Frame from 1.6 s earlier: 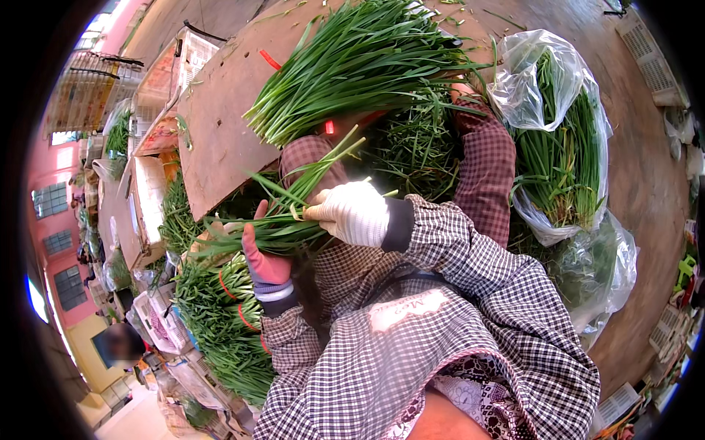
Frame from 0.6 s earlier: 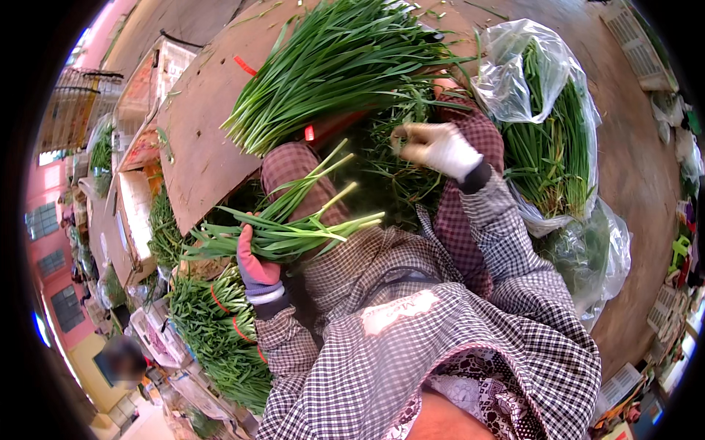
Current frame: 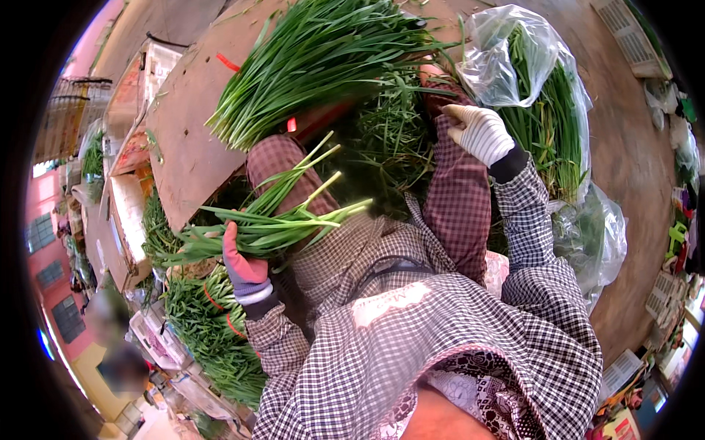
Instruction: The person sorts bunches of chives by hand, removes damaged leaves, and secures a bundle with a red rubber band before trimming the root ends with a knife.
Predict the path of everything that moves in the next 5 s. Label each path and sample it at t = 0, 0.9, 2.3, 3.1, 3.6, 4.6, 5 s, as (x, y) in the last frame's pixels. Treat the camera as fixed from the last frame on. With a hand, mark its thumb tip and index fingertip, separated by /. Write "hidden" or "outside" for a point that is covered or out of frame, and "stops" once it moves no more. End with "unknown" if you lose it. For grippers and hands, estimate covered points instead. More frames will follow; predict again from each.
small handful of chives: (268, 228) (260, 226) (346, 74) (322, 104) (339, 115) (362, 103) (367, 104)
left hand: (229, 229)/(235, 212) (226, 228)/(231, 210) (385, 171)/(381, 148) (360, 146)/(368, 139) (353, 143)/(378, 139) (391, 168)/(384, 155) (374, 160)/(380, 155)
right hand: (451, 125)/(446, 108) (352, 200)/(349, 196) (342, 114)/(341, 105) (438, 115)/(425, 116) (380, 192)/(392, 181) (387, 161)/(391, 149) (393, 156)/(395, 150)

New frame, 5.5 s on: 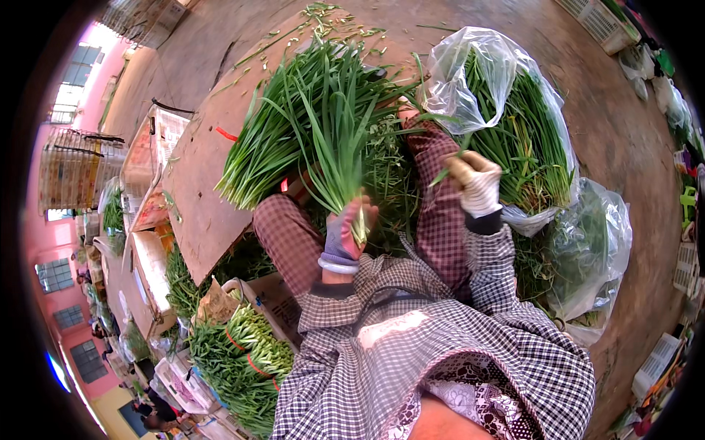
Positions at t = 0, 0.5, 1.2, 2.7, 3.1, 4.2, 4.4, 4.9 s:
small handful of chives: (340, 157) (346, 162) (353, 166) (354, 162) (357, 160) (396, 158) (397, 152) (392, 154)
left hand: (355, 200)/(360, 190) (362, 203)/(367, 198) (342, 199)/(367, 190) (354, 194)/(375, 184) (356, 193)/(376, 183) (372, 204)/(362, 185) (362, 201)/(363, 189) (392, 213)/(387, 196)
right hand: (447, 160)/(446, 159) (374, 190)/(379, 188) (377, 161)/(381, 162) (375, 225)/(387, 223) (378, 233)/(390, 231) (383, 191)/(387, 188) (385, 188)/(388, 188) (378, 196)/(381, 185)

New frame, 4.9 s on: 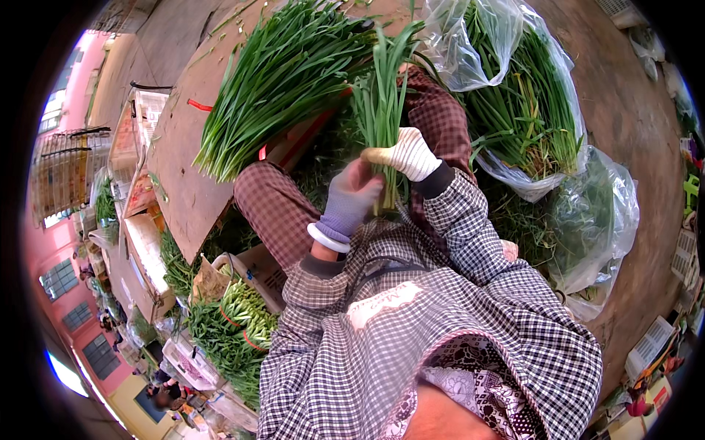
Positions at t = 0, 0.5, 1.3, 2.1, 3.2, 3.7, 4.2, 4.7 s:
small handful of chives: (382, 110) (414, 91) (387, 72) (337, 164) (369, 179) (378, 189) (388, 194) (341, 153)
left hand: (383, 175)/(377, 157) (347, 199)/(350, 190) (314, 168)/(311, 145) (328, 146)/(333, 137) (352, 154)/(363, 148) (367, 164)/(384, 154) (374, 169)/(387, 160) (322, 134)/(333, 123)
right hand: (367, 157)/(370, 145) (387, 128)/(389, 119) (307, 141)/(301, 96) (336, 195)/(349, 174) (325, 123)/(316, 106) (311, 129)/(303, 110) (309, 122)/(318, 120) (351, 186)/(347, 115)

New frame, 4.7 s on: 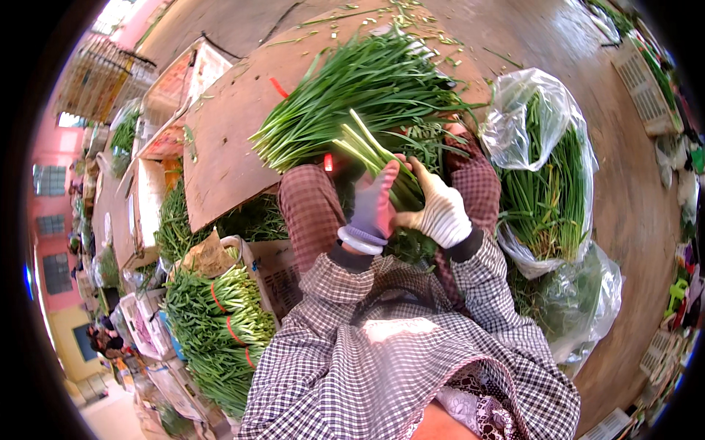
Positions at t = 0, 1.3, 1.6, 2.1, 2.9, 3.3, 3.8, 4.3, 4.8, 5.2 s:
large bunch of chives: (352, 93) (332, 100) (342, 111) (366, 95) (356, 95) (353, 91) (347, 106) (361, 97) (359, 107) (357, 101)
red rubber band: (279, 88) (279, 88) (279, 88) (279, 88) (278, 85) (276, 85) (279, 94) (282, 92) (285, 104) (281, 109)
left hand: (390, 164)/(399, 158) (326, 132)/(286, 97) (329, 132)/(292, 100) (329, 132)/(291, 101) (330, 141)/(292, 104) (328, 160)/(296, 106) (326, 144)/(298, 106) (322, 141)/(284, 100) (331, 154)/(297, 120) (334, 150)/(303, 118)
right hand: (397, 218)/(416, 156) (335, 116)/(327, 112) (358, 103)/(343, 96) (470, 104)/(463, 90) (326, 177)/(327, 172) (324, 139)/(330, 139) (294, 91)/(300, 89) (308, 106)/(316, 105) (294, 109)/(292, 104) (292, 105)/(295, 105)

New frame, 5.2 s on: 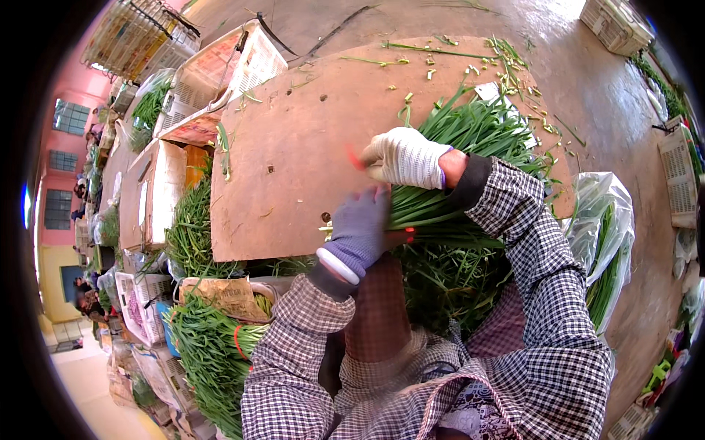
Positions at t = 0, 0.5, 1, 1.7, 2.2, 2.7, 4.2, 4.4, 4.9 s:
large bunch of chives: (446, 176) (431, 185) (434, 182) (433, 176) (441, 167) (447, 171) (467, 176) (460, 171) (455, 170)
red rubber band: (355, 159) (367, 148) (351, 173) (346, 166) (368, 179) (399, 200) (372, 169) (360, 171) (376, 198)
left hand: (411, 235)/(382, 181) (411, 231)/(382, 178) (415, 233)/(390, 188) (414, 237)/(391, 193) (412, 227)/(371, 166) (412, 224)/(389, 168) (386, 224)/(382, 179) (388, 219)/(379, 180) (401, 223)/(385, 188)
right hand: (377, 167)/(378, 166) (386, 164)/(385, 148) (367, 180)/(367, 176) (352, 182)/(361, 178) (378, 192)/(383, 184) (414, 237)/(429, 223) (382, 220)/(388, 216) (385, 218)/(387, 215) (385, 203)/(387, 187)

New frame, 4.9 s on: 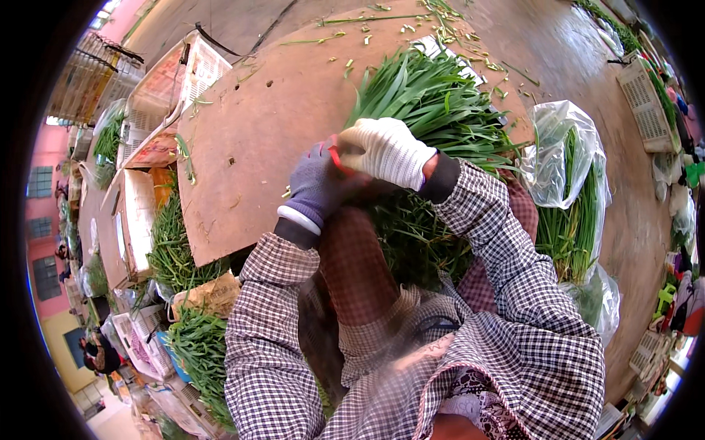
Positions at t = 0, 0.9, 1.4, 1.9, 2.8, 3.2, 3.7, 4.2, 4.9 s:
large bunch of chives: (408, 115) (409, 117) (399, 117) (390, 121) (498, 178) (543, 203) (360, 136) (304, 61) (500, 24)
red rubber band: (338, 161) (340, 161) (350, 155) (348, 152) (492, 201) (527, 246) (442, 224) (402, 145) (474, 154)
left hand: (366, 178)/(344, 148) (366, 175)/(341, 136) (374, 179)/(342, 136) (367, 182)/(340, 143) (469, 187)/(509, 194) (500, 188)/(545, 196) (331, 103)/(342, 89) (268, 118)/(255, 111) (443, 279)/(445, 256)
right hand: (345, 157)/(345, 143) (346, 173)/(350, 162) (352, 169)/(359, 150) (349, 162)/(363, 154) (528, 206)/(524, 210) (552, 246)/(541, 254) (490, 209)/(486, 218) (423, 124)/(429, 139) (464, 45)/(474, 44)

